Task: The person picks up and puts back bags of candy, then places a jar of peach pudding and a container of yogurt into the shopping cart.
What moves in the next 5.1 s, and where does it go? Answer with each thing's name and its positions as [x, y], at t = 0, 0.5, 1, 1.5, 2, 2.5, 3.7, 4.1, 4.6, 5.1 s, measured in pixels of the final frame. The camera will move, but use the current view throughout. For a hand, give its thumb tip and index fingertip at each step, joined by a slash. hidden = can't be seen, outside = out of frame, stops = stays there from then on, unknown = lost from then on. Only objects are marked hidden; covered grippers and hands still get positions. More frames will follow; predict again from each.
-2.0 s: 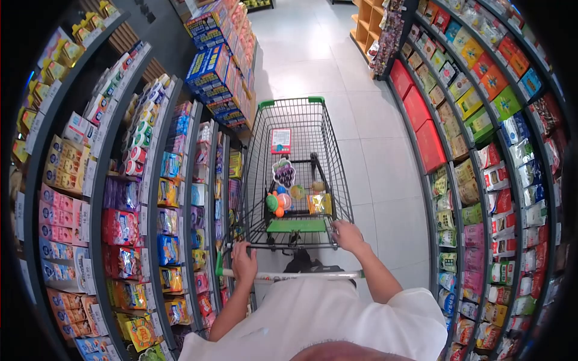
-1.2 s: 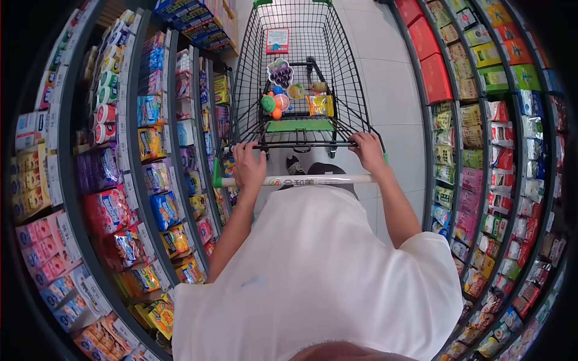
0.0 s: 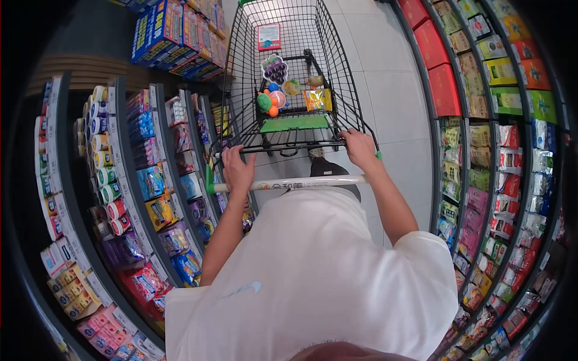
wire shopping cart with green trim: [289, 86] [287, 56] [274, 34] [264, 11] outside outside outside outside outside outside
left hand: [252, 155]/[242, 148] [240, 124]/[233, 118] [227, 96]/[220, 92] [226, 67]/[219, 64] [227, 39]/[222, 36] [229, 23]/[225, 21] outside outside outside outside
right hand: [349, 142]/[342, 137] [338, 111]/[333, 104] [324, 86]/[321, 80] [317, 56]/[314, 51] [314, 31]/[311, 26] [313, 18]/[312, 18] outside outside outside outside

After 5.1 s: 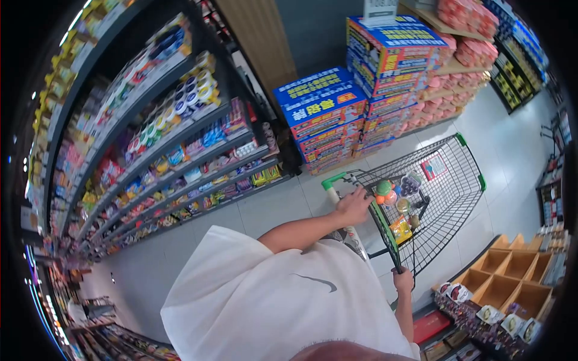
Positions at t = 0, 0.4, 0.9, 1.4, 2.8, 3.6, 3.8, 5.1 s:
wire shopping cart with green trim: [414, 203] [408, 211] [399, 225] [403, 230] [398, 250] [393, 233] [393, 231] [411, 208]
left hand: [366, 216]/[370, 201] [355, 238]/[360, 221] [349, 255]/[353, 239] [349, 270]/[352, 261] [347, 296]/[348, 291] [343, 268]/[341, 261] [343, 262]/[341, 257] [371, 223]/[370, 220]
right hand: [396, 272]/[394, 271] [392, 288]/[390, 286] [385, 302]/[383, 300] [389, 308]/[392, 303] [396, 323]/[396, 318] [384, 309]/[386, 304] [384, 306]/[386, 301] [402, 280]/[404, 276]

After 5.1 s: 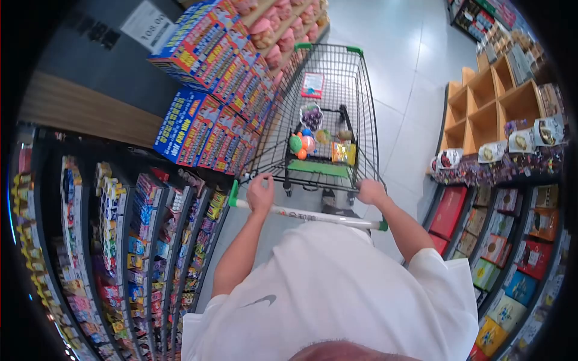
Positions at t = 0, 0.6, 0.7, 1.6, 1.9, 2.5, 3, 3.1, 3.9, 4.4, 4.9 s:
wire shopping cart with green trim: [322, 133] [322, 120] [323, 118] [334, 84] [336, 75] [340, 71] [334, 64] stops
green turtle toy with colorful balls: [302, 143] [302, 143] [302, 143] [302, 143] [302, 143] [302, 143] [318, 83] [318, 83] [316, 69] [345, 36] [347, 37]
left hand: [271, 180]/[269, 178] [266, 147]/[265, 145] [265, 141]/[264, 139] [274, 88]/[275, 85] [280, 71]/[282, 68] [290, 60]/[292, 58] [292, 61]/[294, 57] [292, 62]/[294, 58] stops
right hand: [357, 198]/[358, 192] [353, 173]/[352, 165] [351, 169]/[351, 160] [350, 121]/[354, 110] [343, 61]/[348, 59] [314, 78]/[333, 82] [315, 75]/[332, 78] [315, 75]/[332, 80] [316, 64]/[322, 70] [346, 42]/[350, 45] [345, 44]/[350, 51]

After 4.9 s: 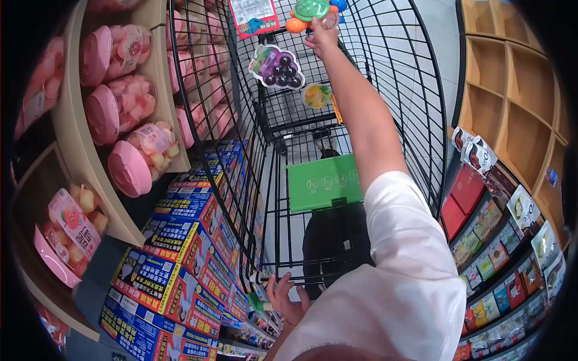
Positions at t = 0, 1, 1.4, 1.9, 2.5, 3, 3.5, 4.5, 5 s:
green turtle toy with colorful balls: [314, 11] outside stops
yellow jelly cup: [317, 96] [309, 91] [313, 23] [332, 26] stops
small brown toy with tag: [355, 84] [355, 84] [350, 77] [340, 64] [321, 42] outside stops
yellow candy bag: [337, 109] [337, 109] [337, 109] [337, 109] [337, 109] [337, 109] [336, 102] [314, 33] outside
right hand: [310, 19]/[323, 23] [315, 103]/[305, 76] [312, 43]/[318, 15] [335, 78]/[333, 68] [308, 41]/[316, 36] [336, 83]/[332, 70] [343, 99]/[340, 94] [273, 85]/[295, 70] [301, 87]/[298, 82]

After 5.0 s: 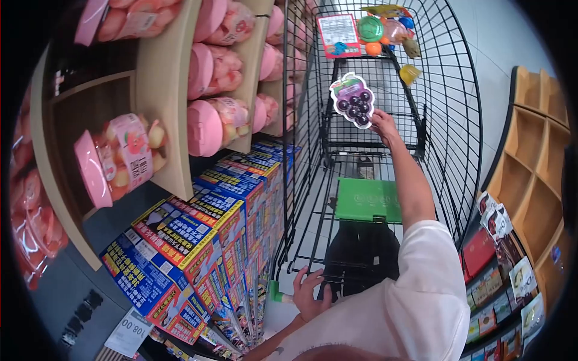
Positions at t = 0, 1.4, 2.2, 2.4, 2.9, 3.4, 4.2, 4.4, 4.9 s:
wire shopping cart with green trim: [370, 140] [382, 137] [383, 129] [377, 135] [355, 148] [331, 172] [345, 178] stops
grape-shaped purple jelly pack: [352, 100] [344, 21] stops
peach pudding jar with pink lid: [122, 158] [122, 158] [122, 158] [122, 158] [122, 158] [122, 158] [117, 172] [117, 167] [117, 179]
left hand: [326, 285]/[322, 279] [327, 287]/[324, 281] [286, 264]/[291, 256] [284, 269]/[291, 259] [289, 279]/[283, 272] [273, 281]/[272, 274] [274, 266]/[272, 256] [260, 259]/[259, 247] [156, 224]/[151, 208]
right hand: [369, 117]/[368, 112] [363, 170]/[363, 160] [318, 242]/[315, 221] [303, 264]/[297, 243] [293, 261]/[285, 239] [140, 198]/[158, 154] [82, 195]/[86, 149] [86, 189]/[90, 145] [95, 204]/[89, 158]

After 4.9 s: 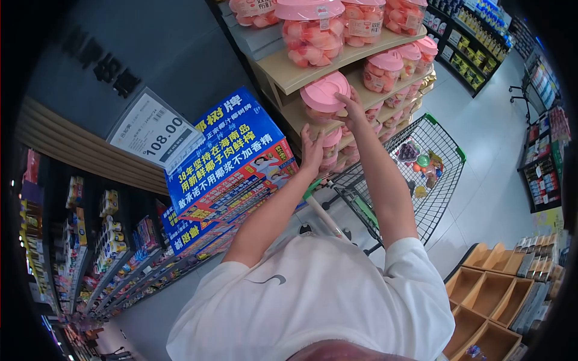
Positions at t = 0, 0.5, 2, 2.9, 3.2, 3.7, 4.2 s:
wire shopping cart with green trim: [399, 185] [399, 185] [397, 194] [409, 195] [409, 196] [407, 194] [407, 191]
peach pudding jar with pink lid: [325, 99] [329, 106] [415, 177] [436, 211] [443, 214] [428, 218] [385, 200]
left hand: [322, 131]/[305, 124] [327, 111]/[300, 106] [355, 213]/[357, 203] [363, 212]/[362, 206] [378, 189]/[380, 187] [382, 162]/[392, 147] [367, 172]/[370, 175]
right hand: [335, 94]/[344, 84] [342, 110]/[350, 96] [423, 206]/[422, 190] [438, 242]/[440, 226] [446, 247]/[448, 231] [436, 249]/[435, 233] [401, 213]/[403, 200]

